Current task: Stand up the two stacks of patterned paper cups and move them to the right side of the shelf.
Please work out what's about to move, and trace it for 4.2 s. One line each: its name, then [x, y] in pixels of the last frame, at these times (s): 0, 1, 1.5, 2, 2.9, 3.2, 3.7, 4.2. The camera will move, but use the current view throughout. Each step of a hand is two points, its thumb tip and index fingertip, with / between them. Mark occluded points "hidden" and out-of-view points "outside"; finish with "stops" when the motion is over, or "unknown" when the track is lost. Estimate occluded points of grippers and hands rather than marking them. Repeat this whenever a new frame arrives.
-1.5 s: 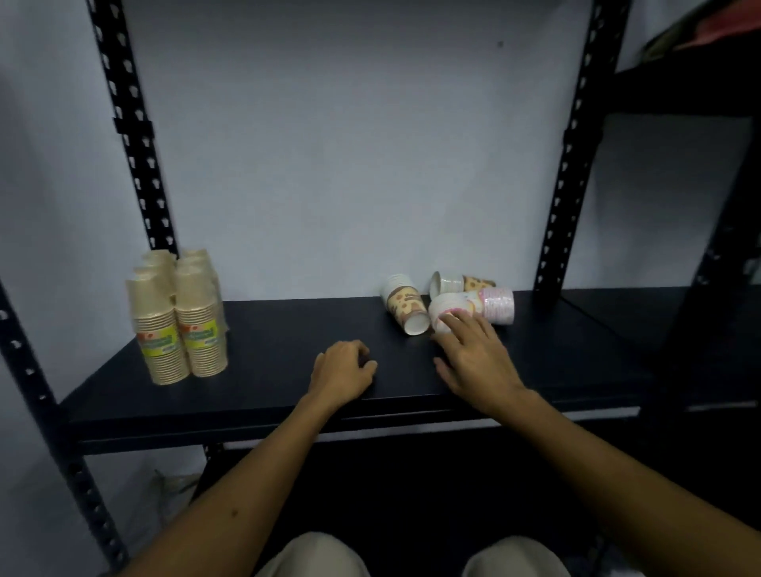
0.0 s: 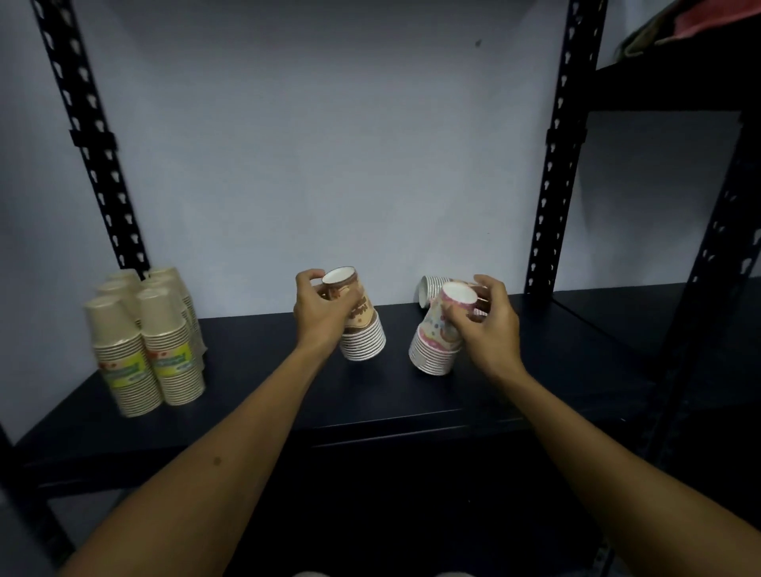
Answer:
brown patterned paper cup stack: [354, 314] [371, 327] [375, 327] [375, 327] [377, 328] [408, 337] [516, 331] [537, 311]
pink patterned paper cup stack: [441, 330] [424, 328] [422, 327] [422, 326] [424, 328] [459, 337] [571, 337] [586, 319]
left hand: [358, 289]/[326, 271] [384, 351]/[362, 321] [388, 362]/[362, 325] [389, 362]/[363, 324] [385, 366]/[365, 333] [415, 376]/[395, 340] [524, 367]/[506, 335] [542, 344]/[524, 316]
right hand: [447, 303]/[470, 277] [422, 363]/[425, 327] [417, 360]/[427, 325] [416, 357]/[428, 321] [419, 357]/[432, 325] [456, 370]/[467, 336] [562, 369]/[581, 338] [578, 346]/[600, 321]

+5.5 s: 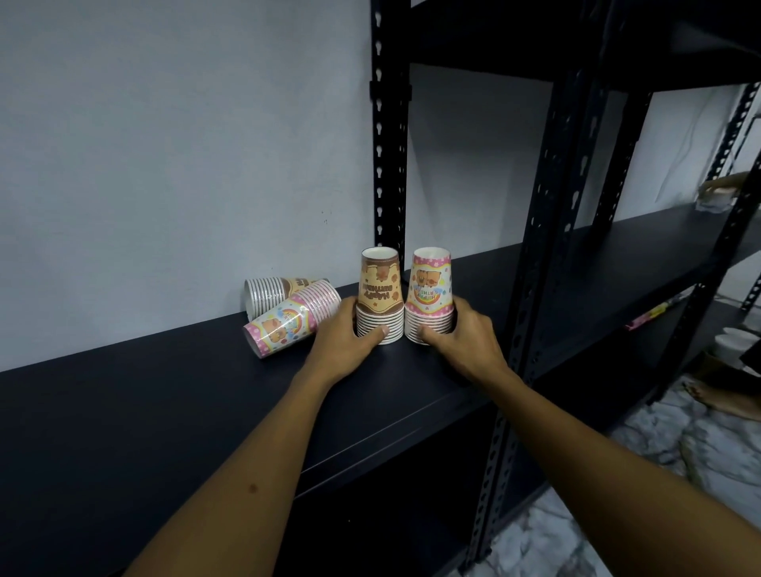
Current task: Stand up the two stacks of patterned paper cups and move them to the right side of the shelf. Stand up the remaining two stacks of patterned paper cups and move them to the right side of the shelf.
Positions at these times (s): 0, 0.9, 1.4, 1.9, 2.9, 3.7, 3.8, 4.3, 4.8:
pink patterned paper cup stack: [293, 319] [293, 319] [293, 319] [275, 337] [305, 316] [299, 316] [295, 317] [250, 316] [250, 313]
brown patterned paper cup stack: [281, 293] [281, 293] [281, 293] [281, 293] [281, 293] [177, 322] [177, 329] stops
left hand: [388, 329]/[369, 299] [379, 340]/[369, 320] [317, 392]/[319, 376] [232, 383]/[212, 397] [244, 323]/[236, 272] [214, 360]/[188, 324] [209, 367]/[183, 332] [199, 367]/[179, 332] [205, 368]/[164, 325]
right hand: [419, 329]/[440, 298] [421, 338]/[445, 306] [409, 378]/[416, 359] [332, 347]/[296, 288] [296, 332]/[323, 306] [290, 334]/[317, 304] [286, 336]/[315, 307] [243, 352]/[268, 312] [244, 358]/[272, 310]

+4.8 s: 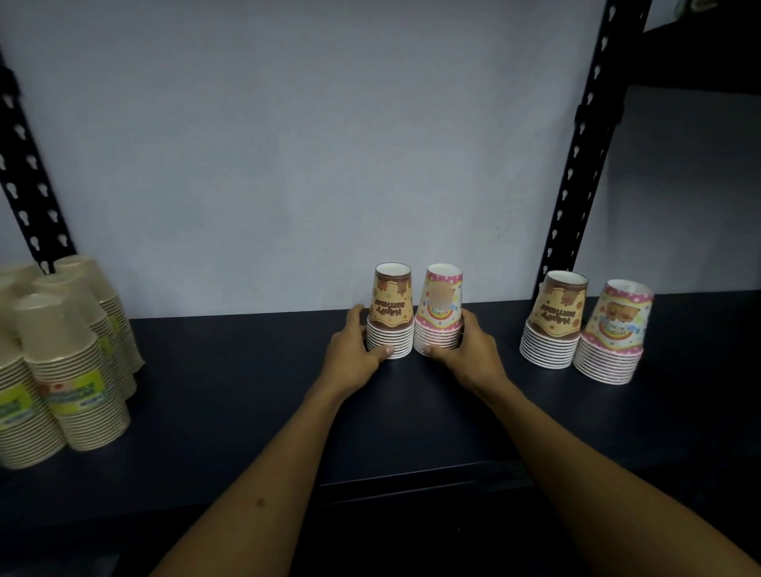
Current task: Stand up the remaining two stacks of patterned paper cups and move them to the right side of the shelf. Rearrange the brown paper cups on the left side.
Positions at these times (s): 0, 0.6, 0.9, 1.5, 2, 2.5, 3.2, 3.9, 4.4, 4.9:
pink patterned paper cup stack: [440, 309] [438, 309] [438, 309] [467, 325] [601, 357] [620, 360] [613, 355] [597, 375] stops
brown patterned paper cup stack: [391, 310] [391, 309] [391, 310] [415, 325] [536, 348] [555, 344] stops
left hand: [392, 347]/[366, 304] [392, 348]/[374, 320] [392, 349]/[374, 320] [411, 366]/[396, 338] [527, 393]/[517, 359] [544, 387]/[524, 356] [550, 391]/[525, 358] [527, 392]/[501, 350] [439, 409]/[439, 407] [128, 472]/[139, 473]
right hand: [423, 347]/[448, 311] [424, 348]/[450, 311] [423, 347]/[450, 312] [451, 369]/[482, 334] [583, 406]/[622, 372] [604, 414]/[634, 385] [591, 399]/[627, 386] [596, 416]/[644, 404] [513, 441]/[526, 452] [228, 442]/[250, 446]

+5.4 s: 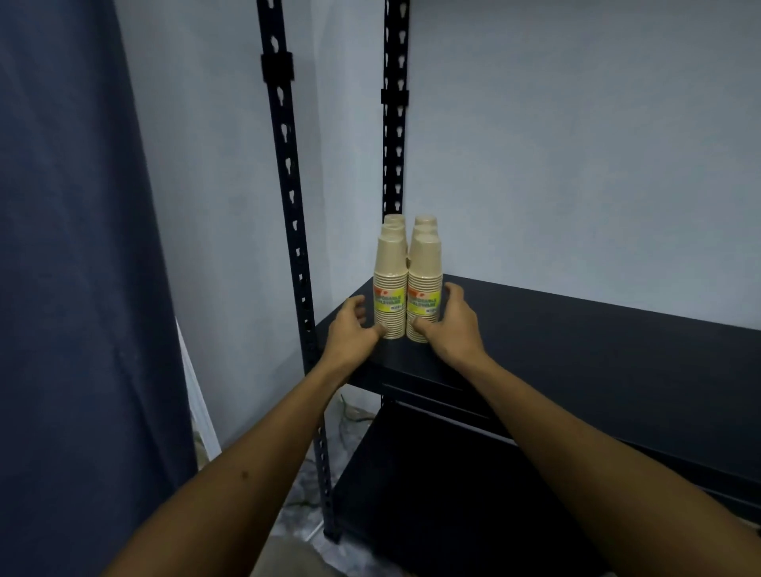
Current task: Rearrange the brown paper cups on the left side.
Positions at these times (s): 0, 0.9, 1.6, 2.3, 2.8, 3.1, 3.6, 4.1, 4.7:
tan paper cup pack with yellow label: [390, 288] [481, 296] [534, 286] [535, 286] [536, 285] [534, 279] stops
tan paper cup pack with yellow label: [424, 289] [520, 301] [571, 292] stops
tan paper cup pack with yellow label: [392, 232] [392, 232] [392, 232] [392, 232] [392, 232] [392, 232] [392, 232] [385, 256] [454, 258]
tan paper cup pack with yellow label: [426, 231] [426, 231] [426, 231] [426, 231] [426, 231] [426, 231] [426, 231] [410, 259] [472, 263]
left hand: [390, 329]/[364, 299] [482, 328]/[467, 304] [529, 316]/[518, 295] [530, 324]/[518, 301] [533, 327]/[518, 300] [517, 325]/[493, 297] [410, 313]/[415, 309] [398, 306]/[380, 278] [457, 324]/[443, 300]
right hand: [411, 319]/[438, 285] [509, 332]/[530, 299] [558, 329]/[573, 303] [562, 333]/[573, 310] [558, 336]/[571, 310] [570, 343]/[597, 316] [472, 339]/[477, 317] [414, 309]/[428, 282] [478, 336]/[486, 307]

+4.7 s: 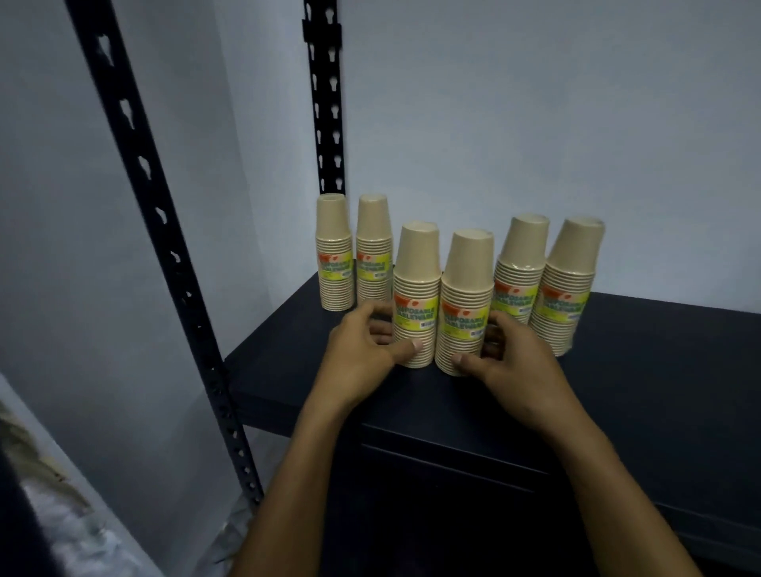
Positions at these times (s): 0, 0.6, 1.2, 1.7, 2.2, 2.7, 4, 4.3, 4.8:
tan paper cup pack with yellow label: [416, 296] [495, 304] [518, 305] [518, 305] [519, 303] [519, 303] [530, 242] stops
tan paper cup pack with yellow label: [465, 303] [547, 313] [570, 312] [569, 311] [570, 310] [572, 309] [586, 248] stops
tan paper cup pack with yellow label: [335, 253] [335, 253] [335, 253] [335, 253] [335, 253] [335, 253] [335, 253] [334, 264] [377, 321]
tan paper cup pack with yellow label: [375, 251] [375, 251] [375, 251] [375, 251] [375, 251] [375, 251] [371, 252] [372, 265] [433, 330]
left hand: [423, 343]/[402, 309] [494, 361]/[474, 321] [516, 360]/[493, 319] [514, 370]/[497, 328] [513, 364]/[494, 321] [512, 367]/[489, 323] [349, 296]/[320, 263] [352, 306]/[320, 281] [398, 379]/[364, 341]
right hand: [451, 357]/[459, 316] [533, 373]/[550, 328] [552, 370]/[569, 334] [555, 370]/[571, 332] [554, 369]/[571, 330] [556, 371]/[575, 336] [367, 294]/[380, 273] [368, 306]/[382, 283] [423, 385]/[437, 341]

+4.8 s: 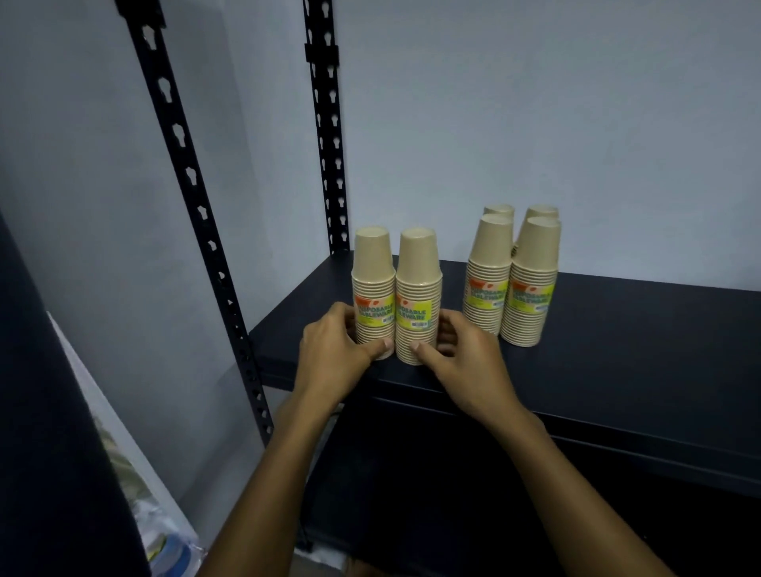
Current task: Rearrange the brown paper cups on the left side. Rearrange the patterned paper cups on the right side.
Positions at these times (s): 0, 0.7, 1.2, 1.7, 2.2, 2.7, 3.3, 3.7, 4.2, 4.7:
pink patterned paper cup stack: hidden hidden hidden hidden hidden outside outside outside outside [738, 314]
brown patterned paper cup stack: outside outside outside outside outside outside outside outside outside [670, 299]
tan paper cup pack with yellow label: [373, 294] [485, 307] stops
tan paper cup pack with yellow label: [417, 297] [537, 308] stops
left hand: [392, 341]/[364, 312] [493, 364]/[468, 324] [488, 369]/[466, 322] [488, 362]/[469, 325] [487, 360]/[466, 324] [471, 369]/[453, 346] outside outside outside [699, 347]/[651, 304]
right hand: [411, 343]/[423, 309] [527, 361]/[533, 323] [531, 362]/[537, 322] [527, 363]/[542, 321] [529, 364]/[541, 323] [552, 380]/[566, 342] outside outside outside outside

